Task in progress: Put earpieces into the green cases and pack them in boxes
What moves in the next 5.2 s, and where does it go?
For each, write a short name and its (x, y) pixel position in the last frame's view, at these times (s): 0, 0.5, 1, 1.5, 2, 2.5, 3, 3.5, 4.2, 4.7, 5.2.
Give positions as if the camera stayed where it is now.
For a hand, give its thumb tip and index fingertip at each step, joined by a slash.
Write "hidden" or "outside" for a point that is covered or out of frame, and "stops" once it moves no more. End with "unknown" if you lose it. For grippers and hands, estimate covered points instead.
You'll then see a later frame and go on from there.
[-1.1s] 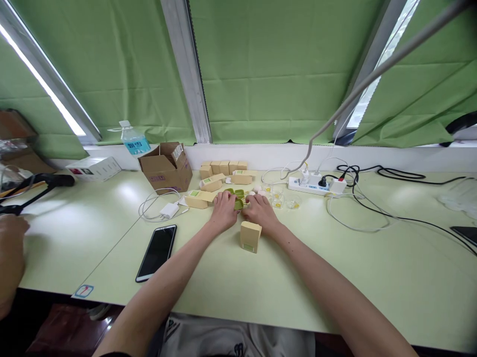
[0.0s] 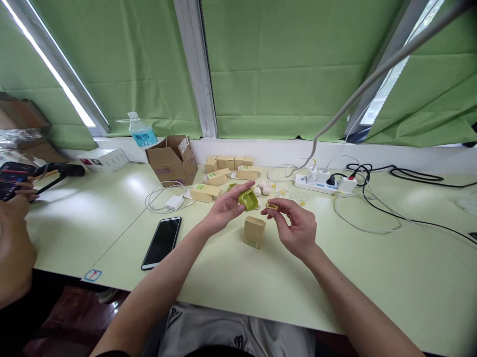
green plastic case: (248, 200) (257, 205) (262, 211) (263, 211) (259, 205) (260, 205) (260, 206) (260, 204) (258, 204) (241, 187) (242, 191)
small yellow plastic loop: (271, 207) (269, 211) (266, 211) (267, 211) (260, 207) hidden hidden hidden hidden hidden hidden
left hand: (247, 207)/(254, 184) (248, 206)/(257, 190) (259, 214)/(263, 200) (253, 213)/(256, 201) (248, 208)/(251, 197) (251, 208)/(253, 197) (251, 209)/(253, 198) (251, 206)/(255, 195) (250, 208)/(252, 195) (237, 190)/(238, 180) (236, 190)/(242, 182)
right hand: (272, 209)/(268, 204) (270, 212)/(264, 210) (269, 210)/(263, 214) (270, 215)/(269, 210) (266, 215)/(264, 204) (267, 215)/(259, 206) (265, 216)/(253, 209) (266, 214)/(255, 209) (263, 213)/(249, 208) (283, 194)/(281, 185) (250, 202)/(255, 197)

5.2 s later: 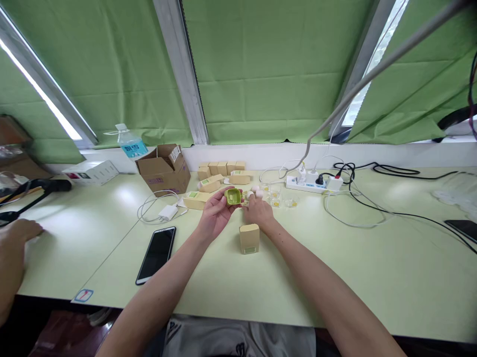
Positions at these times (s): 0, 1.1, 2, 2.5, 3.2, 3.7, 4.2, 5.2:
green plastic case: (233, 197) (243, 204) (248, 206) (249, 206) (242, 203) (242, 203) (227, 192) (241, 200)
pale pink rounded earpiece: (248, 203) (253, 206) (256, 207) (256, 206) (250, 205) (250, 203) (236, 192) (248, 201)
clear plastic cover: (276, 201) hidden hidden hidden hidden hidden (278, 199) (254, 209)
left hand: (228, 197)/(234, 188) (242, 210)/(247, 194) (251, 214)/(249, 198) (252, 214)/(249, 197) (243, 209)/(247, 193) (244, 208)/(247, 193) (231, 195)/(226, 184) (241, 202)/(242, 189)
right hand: (244, 207)/(249, 201) (248, 208)/(246, 203) (251, 203)/(249, 199) (250, 202)/(249, 198) (250, 204)/(246, 205) (249, 204)/(243, 205) (280, 202)/(281, 192) (250, 212)/(250, 198)

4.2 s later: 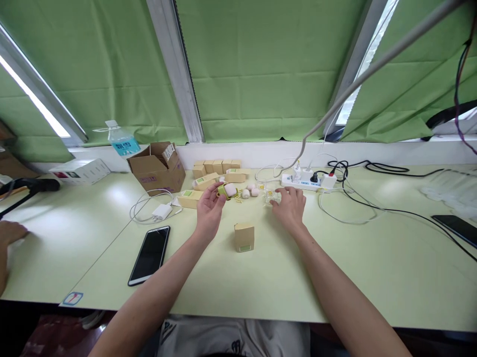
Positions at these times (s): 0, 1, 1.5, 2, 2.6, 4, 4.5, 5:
small tan cardboard box: (244, 237) (244, 237) (244, 237) (244, 237) (246, 229) (240, 227) stops
green plastic case: (222, 190) (236, 197) (242, 201) (245, 199) (258, 192) (240, 211) (240, 216) (240, 219)
pale pink rounded earpiece: (230, 189) (243, 198) (248, 205) (248, 205) hidden hidden hidden hidden
clear plastic cover: (274, 197) (249, 207) (249, 206) (248, 207) (256, 197) hidden hidden hidden
left hand: (225, 193)/(221, 182) (236, 200)/(237, 187) (239, 204)/(238, 196) (233, 200)/(235, 189) (245, 239)/(240, 218) (234, 217)/(240, 206) stops
right hand: (275, 200)/(277, 190) (244, 209)/(245, 196) (246, 205)/(244, 192) (249, 203)/(244, 188) (255, 195)/(261, 188) (245, 219)/(241, 211) (245, 223)/(240, 213) (245, 226)/(238, 215)

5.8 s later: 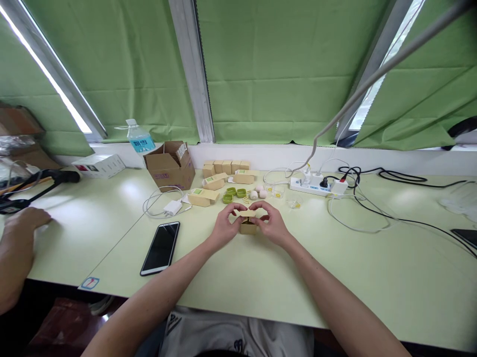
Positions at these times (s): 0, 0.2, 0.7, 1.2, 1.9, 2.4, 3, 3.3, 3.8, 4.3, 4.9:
small tan cardboard box: (248, 224) (248, 224) (248, 225) (248, 221) (219, 163) (220, 168) (220, 170) stops
small tan cardboard box: (245, 178) (245, 178) (245, 178) (245, 178) (245, 178) (245, 178) (245, 178) (248, 178) (247, 170) (260, 186) (249, 195)
left hand: (245, 215)/(245, 210) (244, 217)/(244, 212) (244, 222)/(244, 221) (248, 227)/(247, 219) (219, 164)/(210, 155) (223, 170)/(215, 168) (230, 167)/(223, 165) (246, 180)/(247, 170) (246, 176)/(242, 167) (257, 204)/(251, 178) (241, 211)/(246, 200)
right hand: (252, 217)/(250, 210) (251, 216)/(251, 214) (252, 222)/(251, 222) (252, 224)/(251, 227) (262, 208)/(257, 204) (252, 218)/(247, 214) (248, 225)/(242, 221) (248, 226)/(244, 222) (256, 215)/(250, 208) (258, 206)/(253, 191) (255, 213)/(249, 198)

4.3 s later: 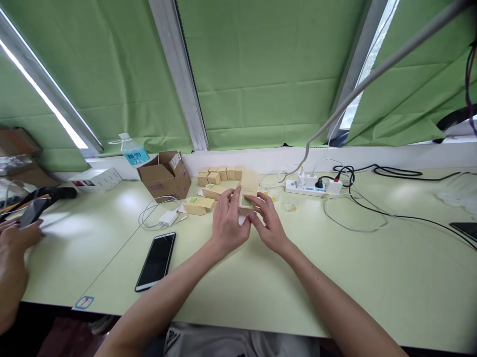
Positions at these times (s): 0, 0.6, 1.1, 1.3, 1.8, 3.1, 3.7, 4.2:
small tan cardboard box: (248, 193) (237, 204) (236, 206) (236, 206) (239, 205) (233, 207) stops
left hand: (251, 210)/(242, 185) (235, 218)/(238, 207) (231, 217)/(236, 207) (231, 219)/(236, 208) (246, 234)/(240, 203) (238, 221)/(232, 210) (237, 223)/(234, 211) (238, 220)/(234, 213)
right hand: (250, 213)/(246, 197) (249, 219)/(241, 205) (248, 220)/(239, 207) (248, 220)/(239, 207) (250, 216)/(244, 202) (240, 225)/(237, 210) stops

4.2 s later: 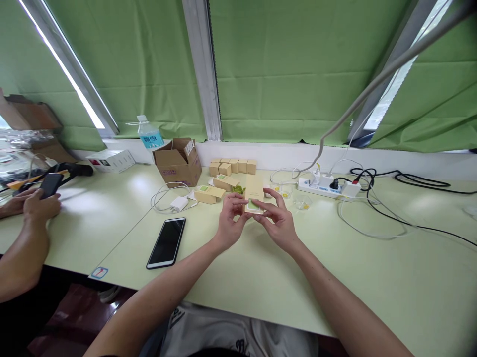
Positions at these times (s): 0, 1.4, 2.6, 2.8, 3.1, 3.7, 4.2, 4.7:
small tan cardboard box: (254, 196) (227, 209) (244, 236) stops
green plastic case: hidden (234, 196) (238, 194) (236, 181) (241, 187) (255, 205) (263, 212) (266, 217)
small yellow plastic loop: hidden (252, 201) (261, 199) (266, 199) (274, 200) (268, 209) (268, 212) hidden
left hand: (251, 211)/(247, 204) (221, 217)/(227, 201) (240, 202)/(239, 192) (241, 190)/(235, 177) (248, 198)/(241, 179) (252, 211)/(259, 192) (261, 216)/(274, 200) (267, 222)/(276, 205)
right hand: (254, 214)/(253, 201) (264, 216)/(257, 209) (263, 202)/(259, 202) (268, 203)/(265, 202) (276, 200)/(273, 197) (274, 213)/(268, 211) (277, 214)/(267, 212) (276, 215)/(265, 218)

